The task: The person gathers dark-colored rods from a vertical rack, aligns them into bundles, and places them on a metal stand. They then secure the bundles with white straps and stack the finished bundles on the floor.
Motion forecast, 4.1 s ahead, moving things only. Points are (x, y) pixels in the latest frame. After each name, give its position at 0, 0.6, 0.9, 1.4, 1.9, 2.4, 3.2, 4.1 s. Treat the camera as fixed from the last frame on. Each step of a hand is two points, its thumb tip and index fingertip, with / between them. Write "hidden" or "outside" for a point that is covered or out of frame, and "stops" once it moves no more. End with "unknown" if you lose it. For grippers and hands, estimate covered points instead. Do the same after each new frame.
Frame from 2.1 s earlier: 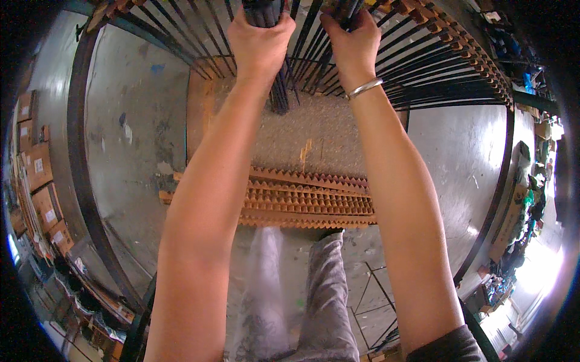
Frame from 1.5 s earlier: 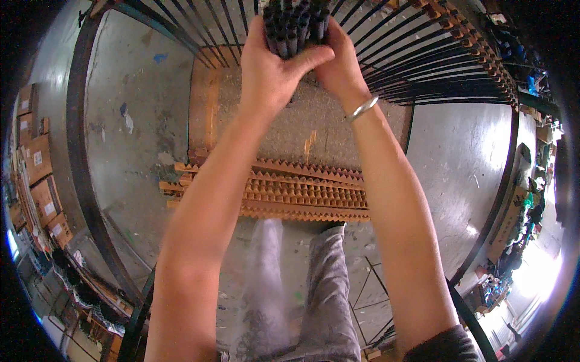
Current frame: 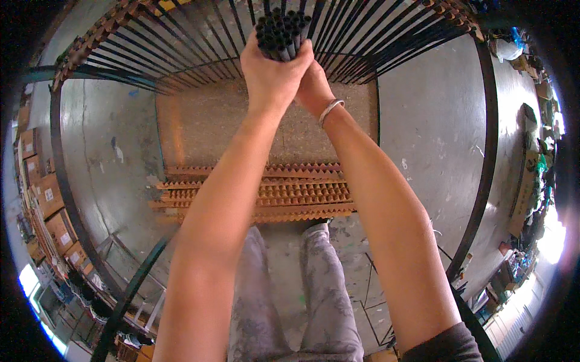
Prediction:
bundle of dark blue rods: (283, 43) (275, 39) (274, 47) (277, 54) (274, 109) (282, 218) (290, 348) outside
left hand: (299, 44)/(282, 35) (287, 6)/(265, 4) (280, 6)/(252, 4) (312, 11)/outside (301, 115)/(291, 91) (287, 249)/(244, 211) outside/(222, 349) outside
right hand: (274, 65)/(276, 48) (351, 15)/outside (332, 5)/outside (289, 14)/outside (277, 116)/(275, 100) (263, 225)/(262, 202) (248, 356)/(241, 347) outside/(354, 358)

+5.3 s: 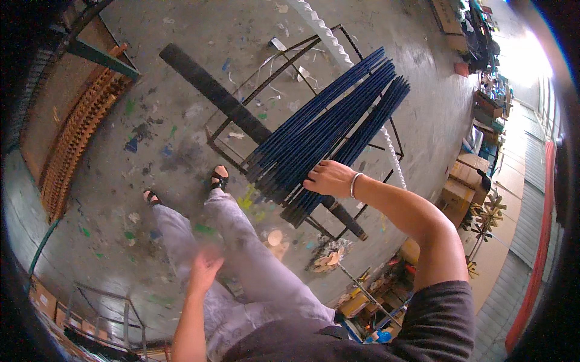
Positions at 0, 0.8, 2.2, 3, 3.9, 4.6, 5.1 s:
bundle of dark blue rods: (349, 151) (344, 136) (344, 136) (344, 136) (344, 136) hidden hidden
left hand: (222, 261)/(214, 248) (223, 260)/(215, 248) (129, 291)/(129, 289) (89, 292)/(90, 286) (40, 188)/(43, 181) (32, 116)/(32, 116) (31, 105)/(30, 104)
right hand: (317, 185)/(313, 182) (338, 177)/(341, 150) (191, 270)/(191, 264) (87, 249)/(98, 247) (42, 151)/(45, 150) (56, 71)/(56, 74) (47, 68)/(47, 72)

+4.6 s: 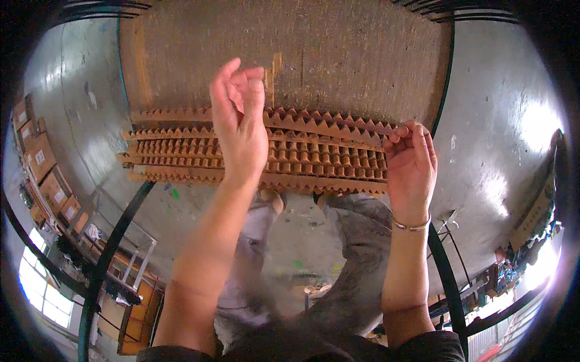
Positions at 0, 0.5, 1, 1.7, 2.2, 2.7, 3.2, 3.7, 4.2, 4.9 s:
bundle of dark blue rods: hidden hidden hidden hidden hidden hidden outside (222, 9) (143, 38) (88, 118)
left hand: (257, 81)/(245, 62) (274, 40)/(262, 17) (284, 14)/outside unknown
right hand: (421, 128)/(413, 126) (440, 111)/(429, 110) (486, 90)/(476, 80) unknown

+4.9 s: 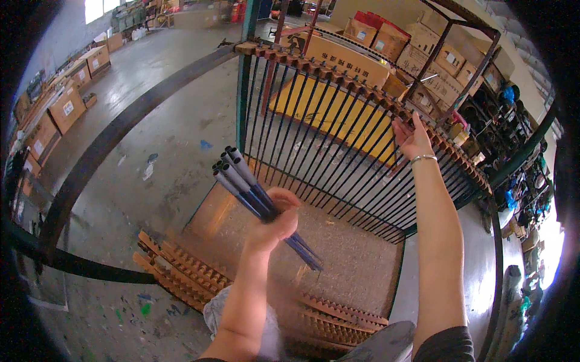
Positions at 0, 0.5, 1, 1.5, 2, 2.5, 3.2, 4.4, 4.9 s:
bundle of dark blue rods: (266, 210) (269, 211) (259, 227) (206, 260) (212, 262) (219, 259) (263, 277) (404, 189) (412, 191)
notched brown wooden strip: (376, 97) (379, 94) (374, 180) (347, 260) (316, 272) (312, 277) (291, 293) (271, 292) (271, 292)
left hand: (294, 215)/(294, 203) (294, 224)/(297, 212) (292, 250)/(291, 240) (212, 285)/(234, 289) (216, 291)/(241, 293) (233, 282)/(257, 279) (252, 300)/(256, 288) (426, 183)/(420, 180) (436, 186)/(427, 179)
right hand: (416, 112)/(406, 116) (425, 115)/(416, 115) (422, 190)/(421, 184) (334, 256)/(332, 256) (321, 287)/(319, 291) (333, 289)/(338, 280) (325, 305)/(327, 295) (457, 197)/(464, 195) (442, 188)/(443, 184)

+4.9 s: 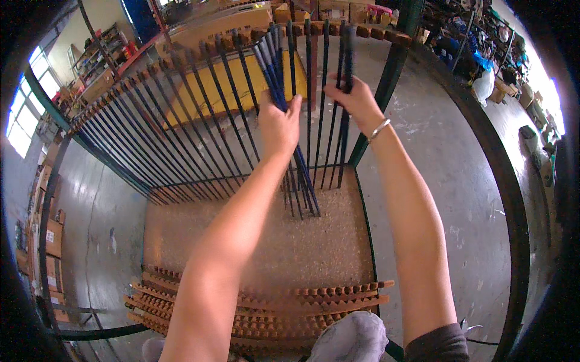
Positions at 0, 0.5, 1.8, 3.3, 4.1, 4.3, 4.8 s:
bundle of dark blue rods: (286, 122) (303, 135) (181, 150) (104, 174) (127, 167) (131, 164) (135, 156)
left hand: (299, 96)/(280, 97) (312, 124)/(298, 114) (175, 125)/(169, 125) (108, 174)/(82, 163) (123, 150)/(118, 144) (127, 144)/(121, 138) (130, 138)/(122, 134)
right hand: (325, 89)/(331, 82) (298, 172)/(296, 136) (246, 102)/(258, 88) (115, 201)/(119, 182) (156, 127)/(172, 108) (151, 126)/(164, 107) (136, 128)/(140, 120)

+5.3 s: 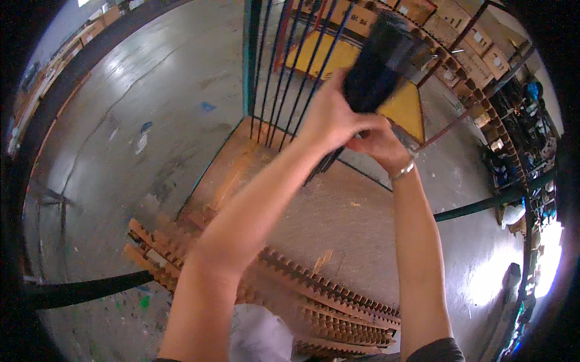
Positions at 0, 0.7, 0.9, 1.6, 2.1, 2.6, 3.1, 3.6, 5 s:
bundle of dark blue rods: (361, 100) (273, 81) (258, 79) (265, 81) (271, 81) (353, 149) (435, 247) (440, 226) (427, 236)
left hand: (384, 122)/(357, 76) (304, 58)/(286, 35) (283, 58)/(267, 44) (278, 42)/(266, 33) (294, 37)/(282, 23) (360, 170)/(350, 121) (443, 270)/(458, 224) (428, 263)/(436, 228) (426, 279)/(429, 242)
right hand: (352, 137)/(343, 114) (250, 96)/(269, 61) (237, 100)/(260, 63) (257, 102)/(283, 70) (293, 58)/(298, 44) (330, 190)/(333, 155) (401, 267)/(415, 237) (402, 264)/(425, 231) (434, 260)/(411, 237)

